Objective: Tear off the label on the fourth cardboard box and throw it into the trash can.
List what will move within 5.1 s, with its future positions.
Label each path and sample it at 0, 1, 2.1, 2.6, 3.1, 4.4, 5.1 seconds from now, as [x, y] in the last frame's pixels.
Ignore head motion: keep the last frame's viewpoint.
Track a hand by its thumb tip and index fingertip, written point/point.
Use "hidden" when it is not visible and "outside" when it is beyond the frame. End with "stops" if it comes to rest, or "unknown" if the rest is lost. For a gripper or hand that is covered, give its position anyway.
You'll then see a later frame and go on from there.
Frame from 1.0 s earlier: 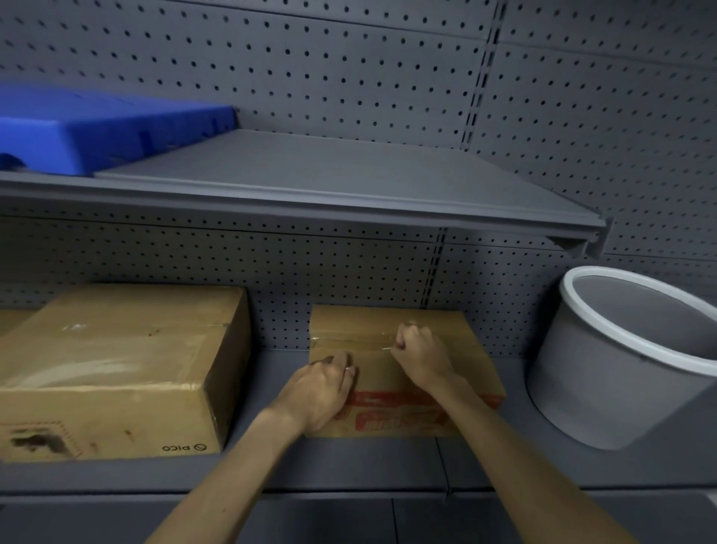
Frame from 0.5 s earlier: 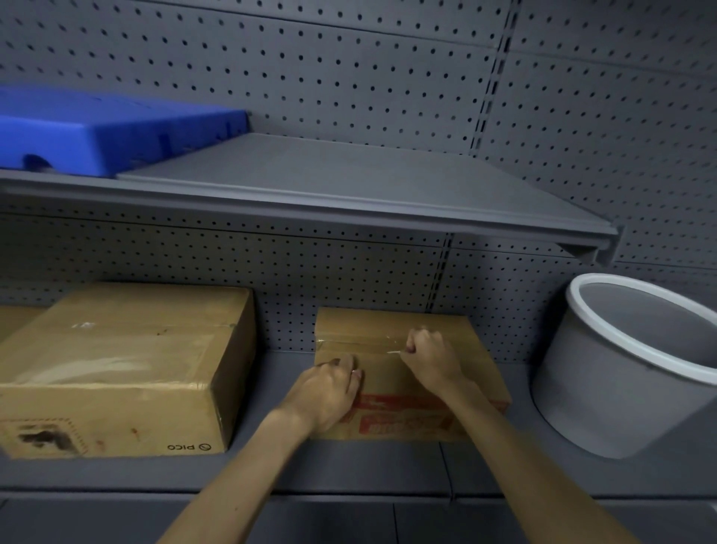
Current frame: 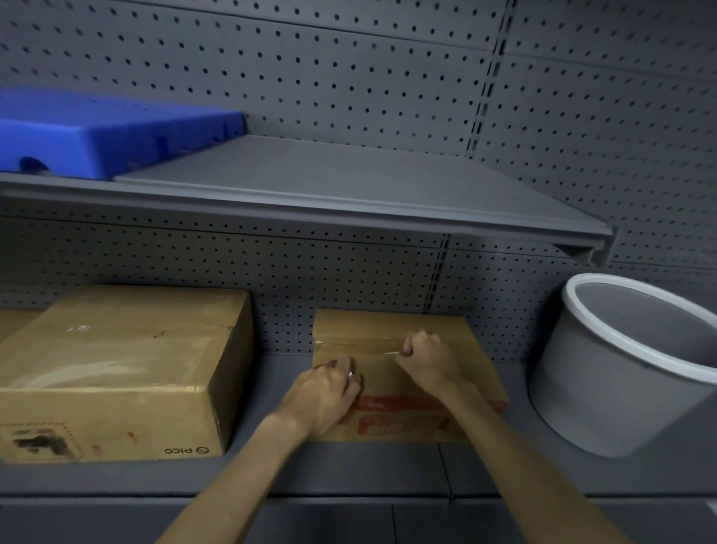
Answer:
crumpled white label piece: [351, 375] [351, 376] [350, 377] hidden hidden [344, 370] [433, 346]
thin white label scrap: [394, 353] [391, 354] [399, 354] [407, 353] [421, 353] hidden hidden
left hand: [361, 372]/[350, 377] [363, 375]/[350, 375] [364, 376]/[350, 376] [358, 372]/[351, 377] [359, 369]/[353, 375] [347, 368]/[340, 384] [444, 346]/[436, 342]
right hand: [402, 353]/[408, 362] [392, 355]/[399, 363] [405, 347]/[410, 355] [415, 352]/[419, 361] [427, 350]/[430, 359] [410, 375]/[417, 382] [494, 350]/[505, 361]

